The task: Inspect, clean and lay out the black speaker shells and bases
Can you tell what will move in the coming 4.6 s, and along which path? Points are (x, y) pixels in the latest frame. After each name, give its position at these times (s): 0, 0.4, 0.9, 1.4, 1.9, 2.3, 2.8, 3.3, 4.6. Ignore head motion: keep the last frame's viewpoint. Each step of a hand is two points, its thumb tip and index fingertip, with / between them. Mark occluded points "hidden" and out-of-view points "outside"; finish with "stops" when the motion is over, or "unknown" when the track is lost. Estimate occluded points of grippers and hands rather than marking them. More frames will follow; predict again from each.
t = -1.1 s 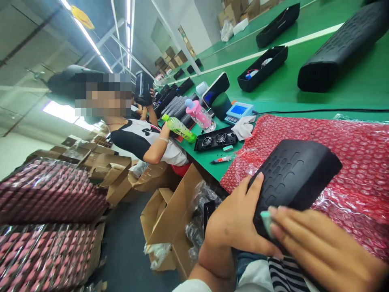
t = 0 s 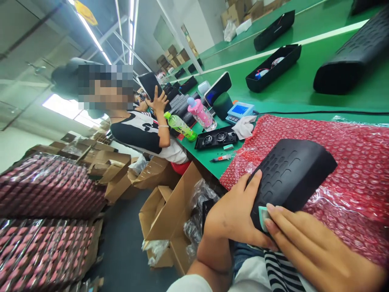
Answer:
black textured speaker shell: (291, 182) (284, 182) (285, 178) (280, 181) (284, 177) (280, 179) (283, 184) (274, 181) hidden
small green cleaning block: (264, 218) (280, 183) (251, 208) (265, 181) (273, 174) (281, 165) (347, 142) (302, 155) (274, 132)
left hand: (277, 254)/(256, 171) (275, 249)/(256, 170) (267, 237)/(255, 169) (266, 231)/(252, 168) (270, 233)/(254, 169) (272, 231)/(251, 168) (276, 233)/(259, 173) (263, 223)/(254, 170) unknown
right hand: (302, 232)/(273, 217) (288, 227)/(270, 208) (295, 225)/(276, 209) (295, 208)/(282, 196) (296, 213)/(282, 201) (315, 178)/(298, 171) (376, 141)/(372, 126) (311, 176)/(294, 167) unknown

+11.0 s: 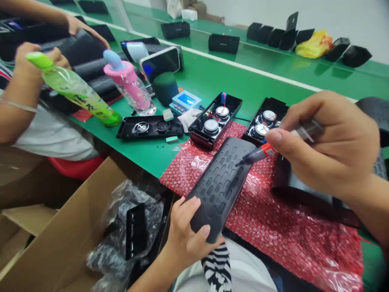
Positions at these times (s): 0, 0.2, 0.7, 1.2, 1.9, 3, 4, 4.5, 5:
red and black marker pen: (277, 144) (280, 178) (251, 183) (247, 187) (250, 178) (258, 157) (247, 200) (245, 216) (248, 203)
left hand: (218, 229)/(212, 228) (217, 227)/(212, 221) (216, 226)/(201, 209) stops
right hand: (265, 129)/(285, 135) (285, 155)/(279, 158) (261, 170)/(244, 165) (256, 180)/(244, 175) (262, 170)/(254, 173) (274, 146)/(262, 147) (247, 206)/(242, 207) (245, 214)/(257, 241) unknown

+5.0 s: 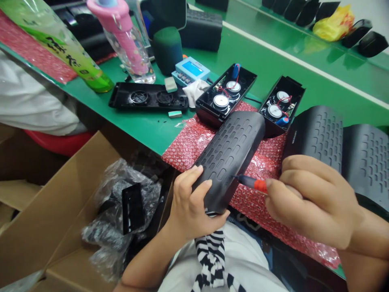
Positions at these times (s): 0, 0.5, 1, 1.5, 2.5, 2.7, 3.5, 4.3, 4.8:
black textured speaker shell: (230, 160) (229, 160) (229, 160) (229, 161) (236, 169) (233, 168) (243, 175) (234, 170) (232, 169)
red and black marker pen: (262, 180) (266, 168) (261, 186) (226, 167) (178, 140) stops
white wiping cloth: (195, 92) (195, 92) (195, 92) (195, 92) (194, 95) (194, 70) (303, 176) (274, 201) (265, 202)
left hand: (224, 202)/(215, 185) (224, 202)/(215, 185) (223, 202)/(212, 185) (223, 204)/(213, 187) (228, 200)/(228, 205) (232, 207)/(229, 206) (274, 141)/(267, 140) (278, 128)/(260, 137) (280, 124)/(262, 137)

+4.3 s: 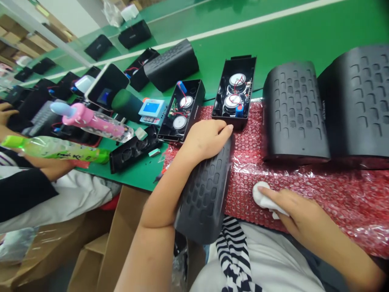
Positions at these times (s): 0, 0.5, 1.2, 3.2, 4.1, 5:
white wiping cloth: (267, 199) (259, 203) (228, 209) (224, 163) (222, 207) (223, 143)
left hand: (231, 126)/(222, 141) (230, 122)/(224, 140) (231, 120)/(225, 137) (221, 115)/(218, 133) (221, 116)/(219, 134) (216, 116)/(214, 133)
right hand: (279, 204)/(259, 192) (257, 208)/(249, 194) (235, 201)/(221, 192) (232, 171)/(220, 163) (230, 216)/(216, 207) (224, 151)/(222, 150)

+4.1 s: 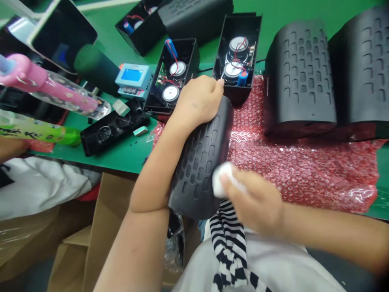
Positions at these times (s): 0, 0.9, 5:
black textured speaker shell: (201, 160) (203, 166) outside
black speaker base with drivers: (141, 24) (141, 24) (193, 16)
white wiping cloth: (224, 179) (223, 116) (233, 128)
left hand: (223, 80)/(219, 104) (217, 81)/(212, 104) (202, 4)/outside
right hand: (237, 185)/(220, 178) (226, 121)/(223, 122) outside

